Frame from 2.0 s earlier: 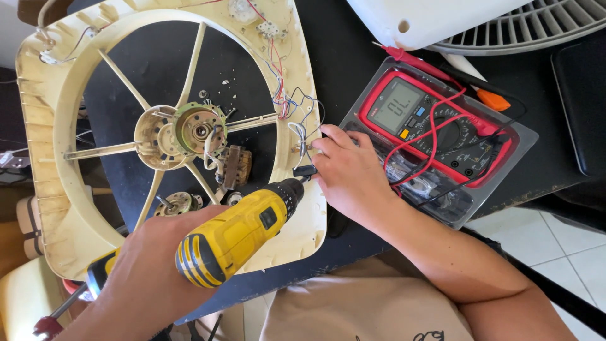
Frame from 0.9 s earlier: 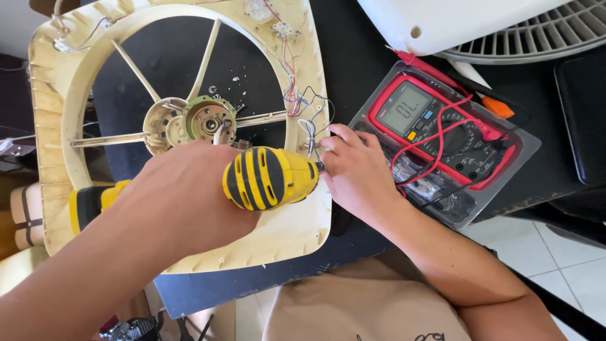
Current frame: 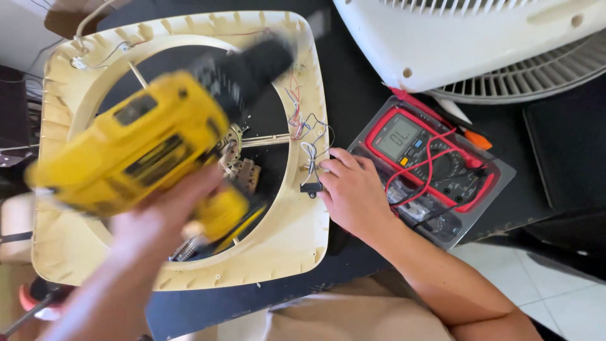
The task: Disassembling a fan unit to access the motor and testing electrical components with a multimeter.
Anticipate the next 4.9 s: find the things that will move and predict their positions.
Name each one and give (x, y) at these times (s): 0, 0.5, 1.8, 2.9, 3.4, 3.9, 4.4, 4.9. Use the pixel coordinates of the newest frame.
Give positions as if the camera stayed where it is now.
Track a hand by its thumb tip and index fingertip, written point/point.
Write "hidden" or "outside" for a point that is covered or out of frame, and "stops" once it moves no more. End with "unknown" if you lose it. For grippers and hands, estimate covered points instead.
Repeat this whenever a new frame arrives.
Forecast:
yellow cordless drill: (147, 142) (312, 39) (339, 23) (346, 36) stops
small black capacitor: (312, 189) (312, 189) (312, 189) (315, 188) (308, 187) (306, 187) (322, 160) (324, 160)
left hand: (218, 173)/(207, 165) (350, 55)/(308, 26) (358, 77)/(326, 35) (302, 195)/(301, 182) (297, 193)/(297, 178) (296, 191)/(295, 176) (286, 186)/(291, 174) (290, 192)/(291, 180)
right hand: (320, 192)/(321, 178) (318, 201)/(309, 180) (322, 190)/(325, 177) (318, 193)/(322, 182) (318, 197)/(311, 173) (303, 201)/(297, 198) (330, 157)/(327, 152) (342, 150)/(333, 149)

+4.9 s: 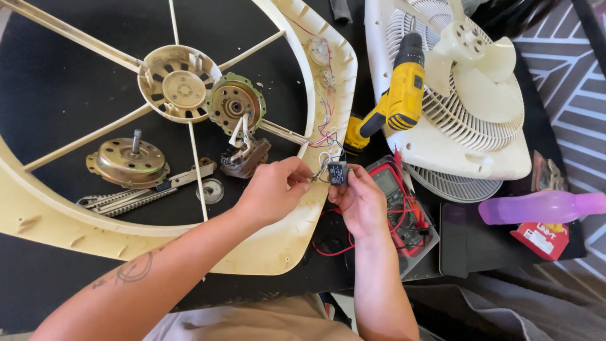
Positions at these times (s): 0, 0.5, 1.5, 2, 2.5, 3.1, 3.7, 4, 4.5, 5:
small black capacitor: (337, 173) (333, 181) (330, 182) stops
left hand: (304, 187)/(308, 177) (302, 218)/(304, 194) (306, 227)/(313, 202) (302, 225)/(316, 204) (298, 227)/(313, 205) stops
right hand: (351, 173)/(343, 168) (346, 185)/(340, 176) (338, 193)/(335, 175) stops

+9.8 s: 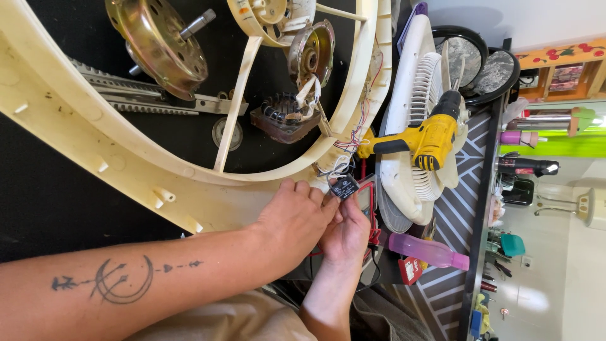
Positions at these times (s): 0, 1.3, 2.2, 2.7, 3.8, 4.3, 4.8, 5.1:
small black capacitor: (345, 188) (326, 202) (328, 200) (336, 201) (326, 195) stops
red multimeter in clear plastic tray: (372, 212) (372, 212) (372, 212) (372, 212) (372, 212) (372, 212) (372, 212) (369, 225)
left hand: (309, 219)/(332, 202) (301, 209)/(311, 193) (315, 208)/(329, 186) (329, 203)/(348, 194) (314, 201)/(332, 187) stops
right hand: (349, 193)/(346, 177) (327, 211)/(330, 209) (325, 213)/(340, 216) (327, 218)/(343, 216) (335, 225)/(338, 231) (385, 273)/(400, 267) (401, 264)/(413, 259) (363, 262)/(397, 240)

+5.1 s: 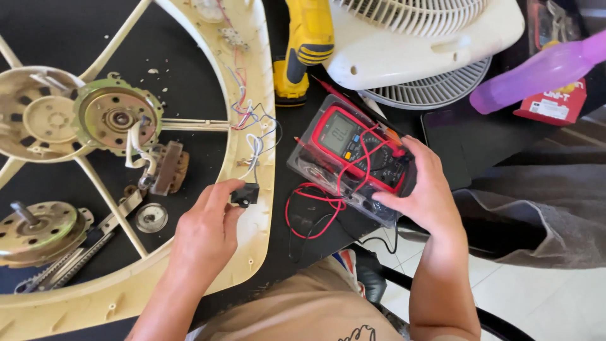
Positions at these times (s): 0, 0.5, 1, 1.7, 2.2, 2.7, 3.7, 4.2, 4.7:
small black capacitor: (245, 194) (246, 195) (246, 196) (246, 197) (246, 195) (245, 196) (249, 180) (265, 175) (263, 177)
red multimeter in clear plastic tray: (361, 152) (356, 150) (347, 148) stops
left hand: (234, 211)/(239, 187) (237, 208)/(243, 186) (236, 211)/(241, 189) (237, 213)/(242, 190) (241, 211)/(243, 187) (239, 213)/(241, 188) (229, 220)/(234, 215) (235, 221)/(239, 217) (238, 222)/(242, 221)
right hand: (377, 198)/(405, 140) (355, 201)/(402, 151) (376, 171)/(376, 159) (365, 156)/(362, 162) (363, 160)/(363, 166) (350, 157)/(343, 146) (269, 180)/(267, 173) (298, 174)/(286, 160) (290, 178)/(278, 164)

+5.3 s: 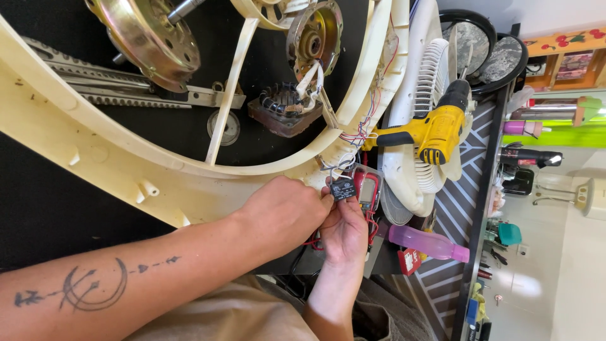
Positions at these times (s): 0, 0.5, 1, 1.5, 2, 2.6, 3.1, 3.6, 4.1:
small black capacitor: (343, 189) (343, 189) (342, 189) (342, 190) (342, 189) (337, 192) (331, 196) stops
left hand: (306, 208)/(315, 207) (307, 209)/(314, 208) (305, 209)/(312, 209) (304, 209)/(310, 210) (303, 210)/(313, 209) (314, 206)/(352, 181) (323, 200)/(335, 188) (317, 201)/(330, 185) (317, 198)/(329, 184)
right hand: (341, 201)/(341, 184) (341, 201)/(341, 184) (341, 201)/(340, 183) (340, 201)/(339, 184) (341, 202)/(339, 184) (324, 203)/(333, 195) (331, 210)/(342, 199) (386, 234)/(387, 233) (380, 223)/(379, 223)

